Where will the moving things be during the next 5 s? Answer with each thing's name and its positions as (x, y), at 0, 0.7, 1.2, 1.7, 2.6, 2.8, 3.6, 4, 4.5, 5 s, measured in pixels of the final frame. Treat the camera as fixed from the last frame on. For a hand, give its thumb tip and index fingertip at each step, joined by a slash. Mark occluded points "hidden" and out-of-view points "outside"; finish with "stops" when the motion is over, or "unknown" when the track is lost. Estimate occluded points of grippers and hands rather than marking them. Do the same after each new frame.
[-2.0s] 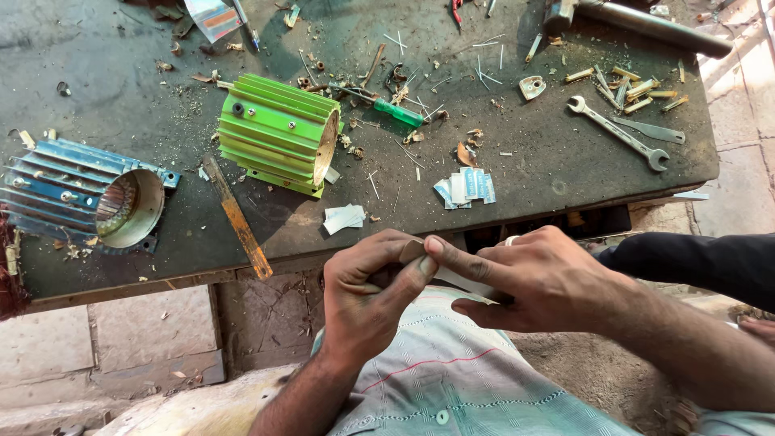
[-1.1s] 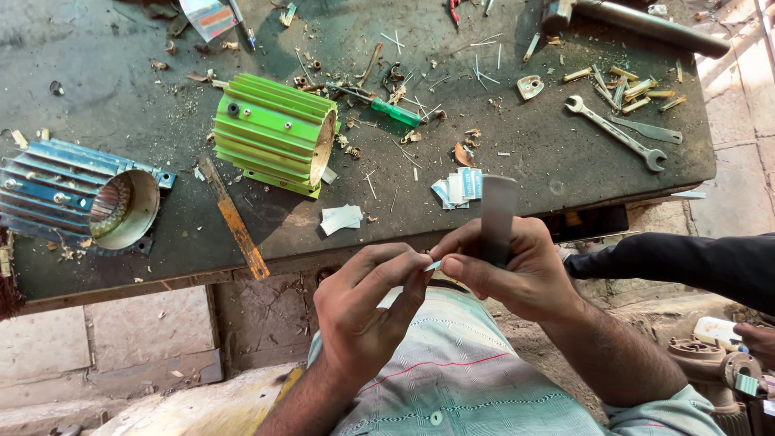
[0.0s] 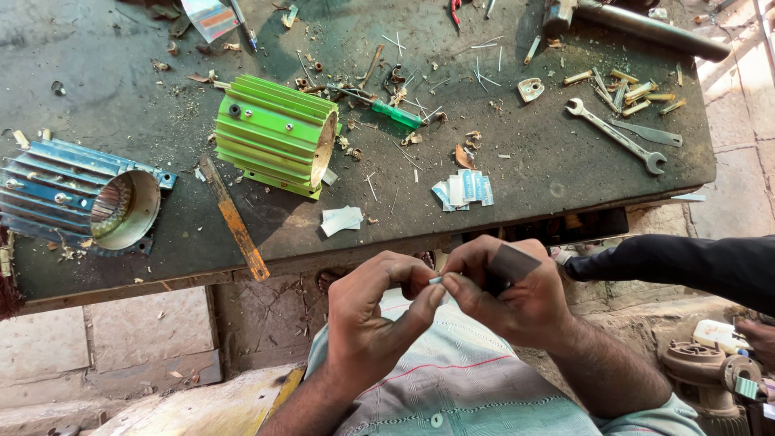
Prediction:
flat steel strip: (510, 266) (428, 261) (443, 252) (457, 250) (450, 273) (470, 229) (415, 230) (425, 241) (425, 238) (426, 234)
white insulation paper piece with blue print: (437, 283) (434, 278) (448, 303) (452, 302) (379, 303) (404, 246) (399, 245) (414, 254) (405, 254) (397, 229)
left hand: (436, 292)/(427, 280) (424, 282)/(415, 283) (438, 290)/(437, 287) (435, 294)/(436, 291) (414, 309)/(402, 269) (409, 300)/(408, 286) (386, 308)/(396, 308) (393, 324)/(403, 317) (395, 291)/(403, 289) (385, 271)/(390, 243)
right hand: (451, 281)/(452, 274) (439, 282)/(432, 260) (461, 270)/(442, 275) (474, 269)/(458, 279) (434, 303)/(441, 296) (436, 252)/(433, 247) (435, 251)/(418, 221) (450, 246)/(408, 236) (430, 255)/(429, 221) (426, 248)/(429, 221)

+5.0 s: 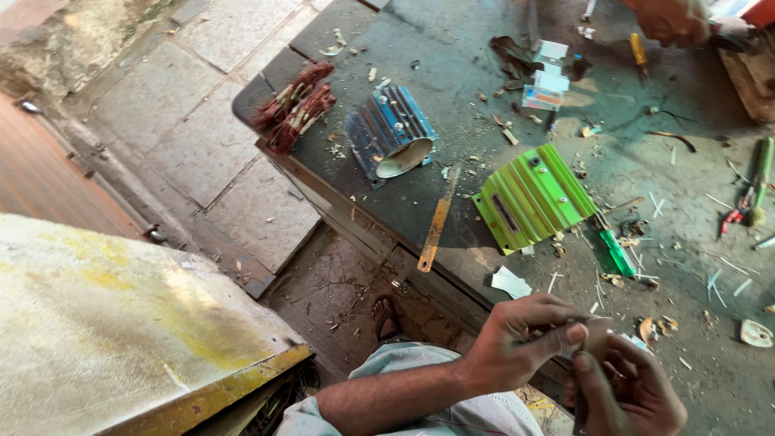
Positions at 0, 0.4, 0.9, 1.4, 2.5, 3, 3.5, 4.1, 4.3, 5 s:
flat steel strip: (592, 346) (631, 336) (607, 338) (589, 337) (586, 360) (577, 353) (650, 322) (639, 341) (647, 352) (659, 396)
white insulation paper piece with blue print: (589, 321) (580, 320) (568, 319) (556, 318) (568, 341) (546, 357) (557, 318) (561, 333) (562, 337) (572, 350)
left hand: (579, 337)/(590, 324) (579, 332)/(582, 328) (568, 318)/(568, 312) (573, 336)/(575, 321) (566, 339)/(576, 328) (562, 349)/(565, 343) (557, 329)/(562, 314) (555, 330)/(560, 316) (554, 333)/(561, 319) (569, 349)/(575, 339)
right hand: (585, 356)/(603, 340) (621, 343)/(626, 323) (610, 365)/(620, 328) (588, 357)/(585, 318) (589, 405)/(577, 324) (583, 399)/(587, 318) (619, 331)/(610, 312) (580, 346)/(564, 333) (571, 351)/(567, 334) (574, 359)/(580, 348)

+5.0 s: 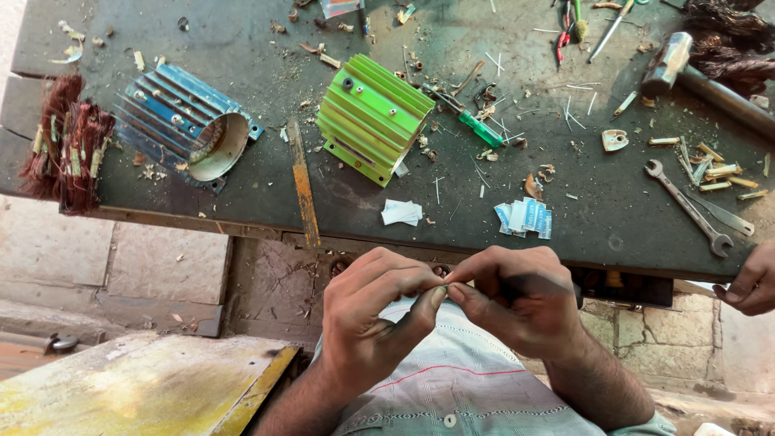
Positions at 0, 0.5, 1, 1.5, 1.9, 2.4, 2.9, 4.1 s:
flat steel strip: (533, 285) (460, 265) (463, 280) (562, 282) (532, 252) (497, 286) (473, 246) hidden
white insulation paper piece with blue print: (444, 287) (452, 310) (437, 333) (413, 319) (421, 305) (422, 311) (449, 272) (480, 286)
left hand: (438, 292)/(436, 283) (447, 301)/(437, 299) (440, 329)/(436, 322) (412, 278)/(415, 277) (414, 284)/(419, 272) (447, 313)/(431, 268) (456, 283)/(448, 284) (485, 321)/(474, 312)
right hand: (454, 289)/(454, 276) (458, 277)/(450, 280) (472, 301)/(457, 299) (550, 311)/(524, 314) (476, 286)/(478, 270) (463, 307)/(489, 310) (497, 267)/(478, 221) (498, 286)/(495, 243)

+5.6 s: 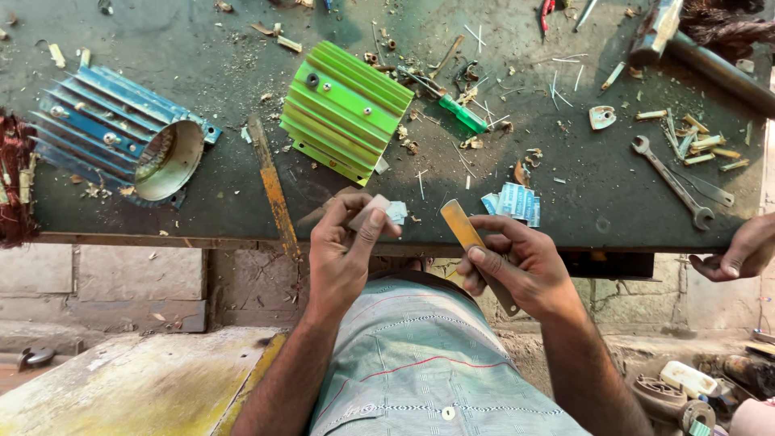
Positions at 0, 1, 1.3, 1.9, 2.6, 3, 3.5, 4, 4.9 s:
flat steel strip: (472, 246) (443, 258) (445, 261) (452, 280) (520, 231) (519, 238) (525, 282) (552, 310) (461, 281)
white insulation paper piece: (371, 213) (429, 236) (428, 239) (432, 248) (437, 261) (448, 277) (458, 292) (479, 300) (454, 302)
left hand: (381, 216)/(383, 206) (420, 257)/(427, 249) (421, 258)/(427, 249) (420, 261)/(424, 256) (432, 269)/(437, 248) (439, 281)/(434, 270) (456, 297)/(452, 284) (470, 307)/(470, 297) (447, 299)/(442, 297)
right hand: (479, 251)/(467, 222) (459, 281)/(440, 231) (459, 284)/(440, 233) (452, 327)/(430, 234) (491, 255)/(466, 243) (466, 277)/(457, 267) (469, 290)/(473, 281) (486, 300)/(490, 291) (471, 303)/(457, 285)

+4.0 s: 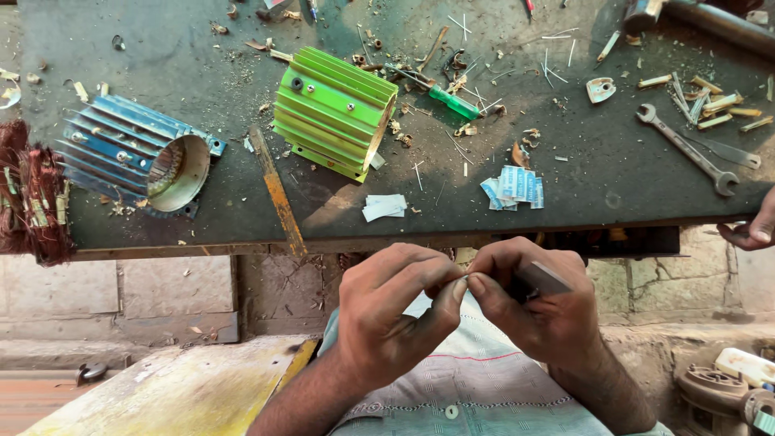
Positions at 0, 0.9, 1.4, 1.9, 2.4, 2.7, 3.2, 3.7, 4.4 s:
flat steel strip: (541, 281) (447, 261) (459, 275) (514, 235) (493, 284) (507, 255) (513, 176) (464, 264) (546, 262)
white insulation paper piece: (466, 277) (442, 282) (452, 310) (432, 260) (423, 271) (447, 248) (432, 225) (457, 255) (475, 270)
left hand: (456, 284)/(452, 273) (437, 281)/(429, 278) (435, 298)/(429, 291) (423, 257)/(428, 243) (448, 284)/(437, 246) (462, 280)/(452, 283) (439, 247)/(444, 257) (469, 286)/(459, 291) (486, 298)/(472, 304)
right hand: (476, 278)/(479, 269) (456, 279)/(446, 266) (476, 301)/(464, 298) (469, 256)/(463, 250) (451, 291)/(474, 293) (468, 275)/(471, 272) (527, 175)/(503, 153) (474, 280)/(463, 234) (569, 277)/(522, 237)

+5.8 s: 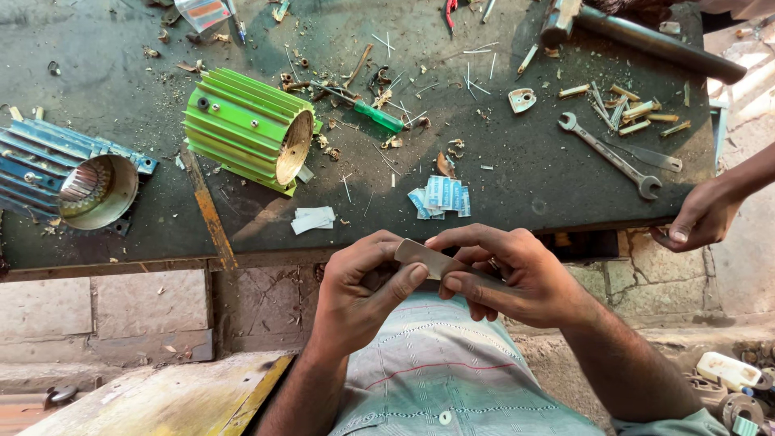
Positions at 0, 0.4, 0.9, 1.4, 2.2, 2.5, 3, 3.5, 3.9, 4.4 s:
flat steel strip: (441, 264) (442, 268) (446, 272) (445, 276) (418, 270) (490, 196) (445, 234) (442, 252) (444, 250) (445, 277)
white insulation paper piece: (426, 269) hidden hidden hidden (417, 303) (411, 264) (385, 270) (363, 282) (363, 296) (362, 290)
left hand: (419, 272)/(423, 261) (420, 276)/(424, 265) (421, 277)/(426, 267) (417, 274)/(424, 266) (426, 296)/(428, 291) (406, 261)/(413, 244) (368, 280)/(366, 264) (351, 292)/(345, 276) (352, 292)/(347, 282) (354, 300)/(351, 287)
right hand: (453, 285)/(433, 244) (452, 291)/(431, 248) (453, 296)/(434, 251) (456, 305)/(422, 241) (469, 306)/(430, 253) (481, 241)/(463, 218) (409, 268)/(397, 259) (382, 280)/(384, 273) (380, 289)/(380, 280) (379, 294)/(385, 288)

